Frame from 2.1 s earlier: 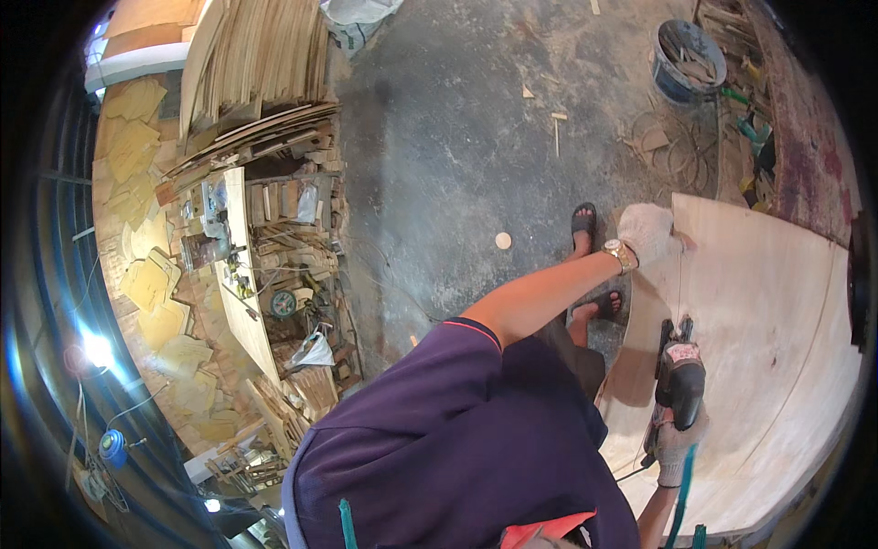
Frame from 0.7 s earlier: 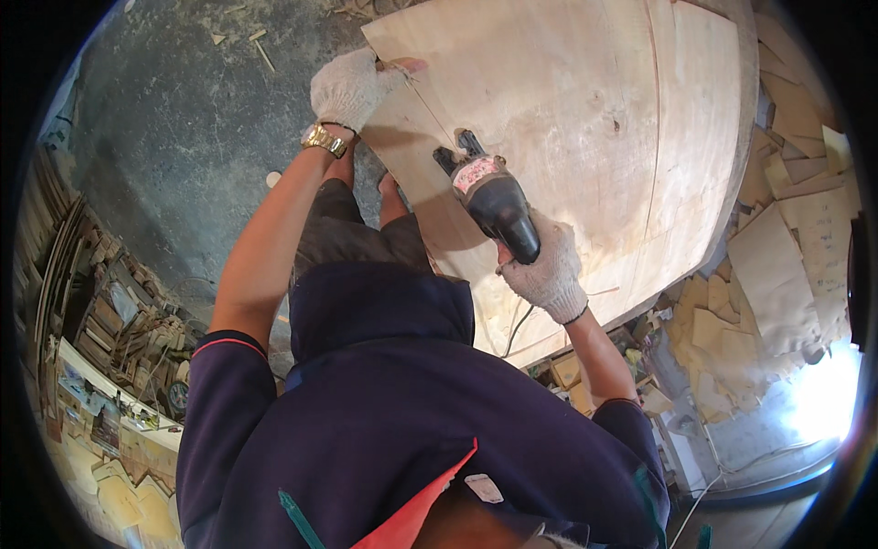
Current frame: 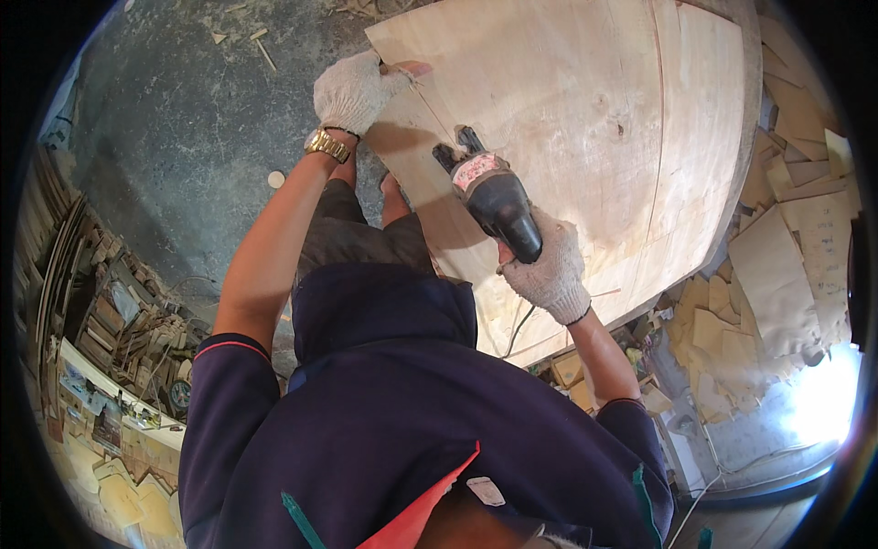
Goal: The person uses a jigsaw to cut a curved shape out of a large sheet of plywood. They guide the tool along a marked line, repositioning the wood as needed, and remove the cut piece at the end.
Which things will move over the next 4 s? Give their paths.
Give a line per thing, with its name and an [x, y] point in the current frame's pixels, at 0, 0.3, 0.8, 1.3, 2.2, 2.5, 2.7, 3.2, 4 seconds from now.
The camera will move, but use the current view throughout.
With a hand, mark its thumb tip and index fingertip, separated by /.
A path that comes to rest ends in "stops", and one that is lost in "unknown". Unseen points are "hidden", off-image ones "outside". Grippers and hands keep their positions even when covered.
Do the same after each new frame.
black corded jigsaw: [494, 199] [494, 194] [491, 189] [488, 184] [484, 179] stops
curved plywood piece: [457, 236] [459, 238] [457, 238] [458, 239] [463, 243] [464, 245] stops
left hand: [422, 76]/[380, 70] [419, 76]/[381, 72] [420, 79]/[384, 70] [421, 81]/[387, 70] [403, 69]/[393, 62] [403, 73]/[393, 66] [403, 79]/[395, 67] [405, 77]/[399, 70] [411, 82]/[401, 77]
right hand: [505, 245]/[515, 223] [504, 241]/[515, 218] [503, 237]/[512, 213] [500, 234]/[510, 209] [497, 232]/[505, 203] [498, 229]/[507, 204] [498, 230]/[507, 201] [496, 228]/[504, 198] [493, 226]/[501, 195]

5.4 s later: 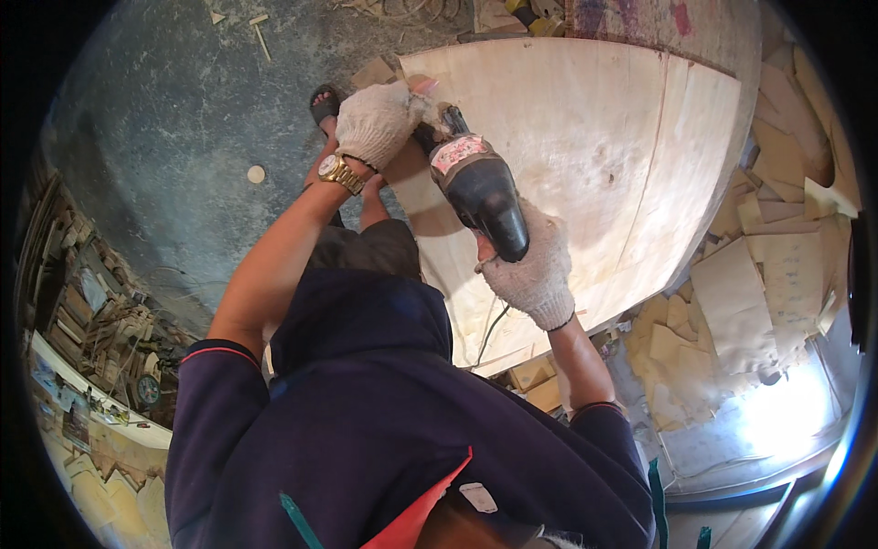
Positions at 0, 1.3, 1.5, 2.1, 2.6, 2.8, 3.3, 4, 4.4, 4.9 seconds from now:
black corded jigsaw: [477, 188] [458, 175] [474, 254] [465, 371] [488, 336] [528, 273] [585, 233] hidden hidden hidden
curved plywood piece: [453, 264] [447, 270] [453, 314] [449, 250] [276, 406] [207, 502] [165, 479] [166, 468] [117, 495] [127, 475]
left hand: [419, 104]/[402, 102] [403, 86]/[409, 67] [386, 47]/[384, 35] outside unknown
right hand: [484, 237]/[496, 202] [483, 258]/[498, 230] [497, 357]/[512, 327] [494, 425]/[491, 421] [516, 391]/[517, 387] [545, 342]/[547, 332] [571, 251]/[570, 225] [301, 117]/[319, 109] [100, 180]/[114, 175] [54, 273]/[68, 285]

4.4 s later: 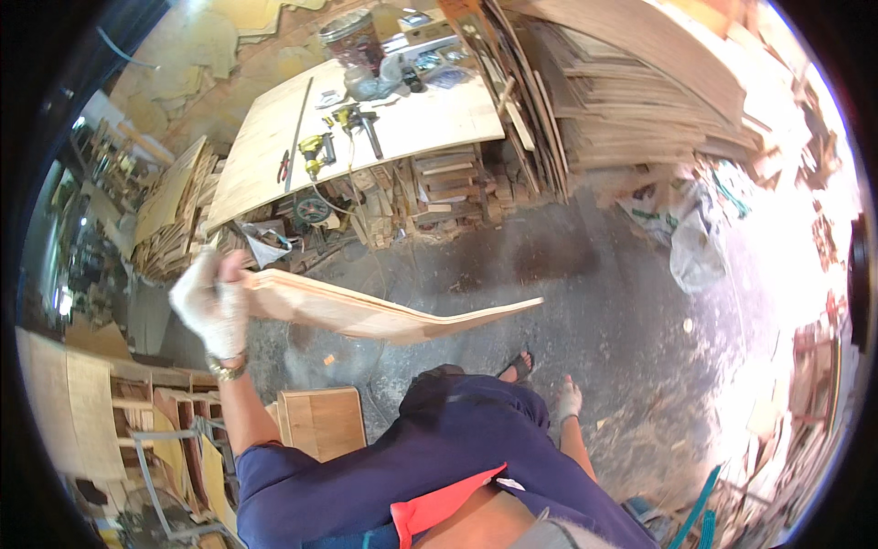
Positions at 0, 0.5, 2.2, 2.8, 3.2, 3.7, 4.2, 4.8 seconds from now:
curved plywood piece: [370, 317] [351, 309] [457, 10] [418, 36] outside outside outside outside
left hand: [232, 253]/[222, 275] [105, 326]/[130, 345] [334, 214]/[349, 206] [336, 86]/[341, 95] [387, 37]/[385, 40] [412, 14]/[413, 17] [390, 70]/[389, 78] [383, 406]/[383, 397]
right hand: [566, 377]/[558, 383] [543, 277]/[515, 273] outside outside outside [553, 27]/[548, 29] [497, 37]/[493, 37] [360, 270]/[348, 274]

